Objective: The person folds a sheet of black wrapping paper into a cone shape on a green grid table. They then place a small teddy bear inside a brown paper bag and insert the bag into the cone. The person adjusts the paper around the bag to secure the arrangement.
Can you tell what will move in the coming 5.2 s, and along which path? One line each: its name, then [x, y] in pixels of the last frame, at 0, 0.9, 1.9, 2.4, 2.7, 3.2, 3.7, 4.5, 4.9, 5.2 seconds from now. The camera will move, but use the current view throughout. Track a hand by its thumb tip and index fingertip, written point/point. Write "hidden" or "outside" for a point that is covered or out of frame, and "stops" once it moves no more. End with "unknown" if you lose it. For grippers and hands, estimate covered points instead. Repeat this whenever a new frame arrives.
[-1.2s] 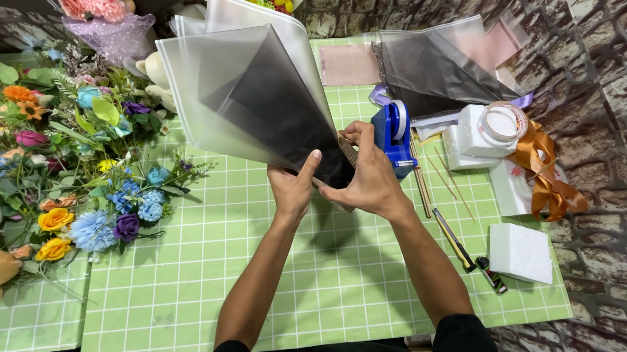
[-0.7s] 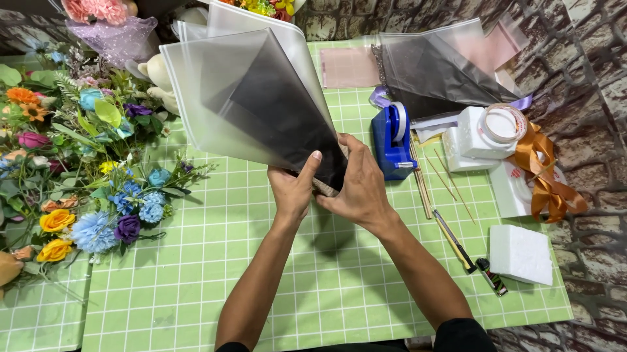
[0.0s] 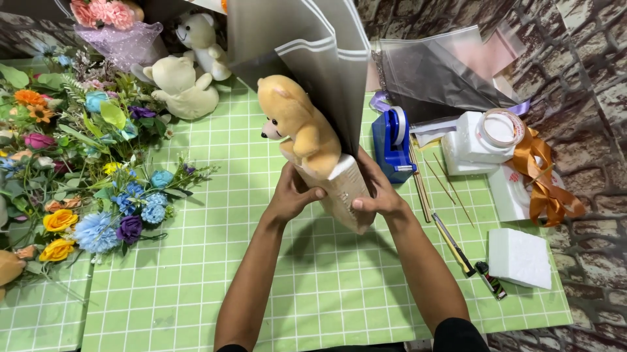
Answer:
teddy bear bouquet with brown base and black translucent wrapping: [315, 132] [331, 135] [336, 170] [311, 151] [312, 151] [313, 153] [313, 154] [311, 145] [288, 162] [267, 148]
left hand: [326, 194]/[321, 150] [332, 189]/[300, 127] [326, 219]/[315, 164] [282, 178]/[287, 146] [269, 162]/[282, 156] [277, 154]/[284, 150] [280, 132]/[279, 123] [273, 145]/[276, 128] [257, 174]/[263, 165] [229, 156]/[243, 155]
right hand: [348, 210]/[337, 142] [337, 202]/[357, 115] [445, 91]/[380, 53] [366, 124]/[325, 115] [366, 126]/[335, 112] [355, 125]/[348, 112] [338, 123]/[341, 110] [342, 143]/[344, 119] [314, 167]/[315, 143] [295, 157]/[298, 135]

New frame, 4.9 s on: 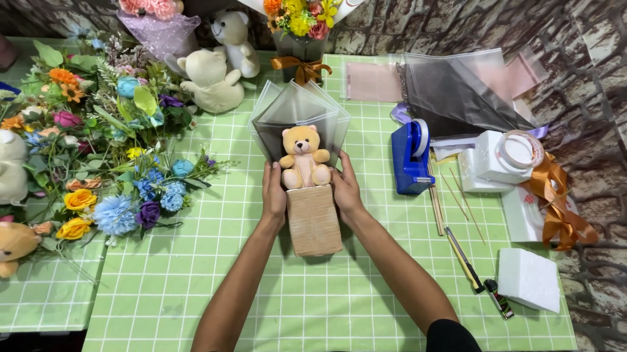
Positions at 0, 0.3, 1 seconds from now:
teddy bear bouquet with brown base and black translucent wrapping: [306, 164] [286, 149] [282, 151]
left hand: [273, 174]/[279, 165] [249, 154]/[262, 154] [287, 172]/[257, 147]
right hand: [332, 171]/[334, 148] [313, 160]/[317, 139] [322, 187]/[325, 170]

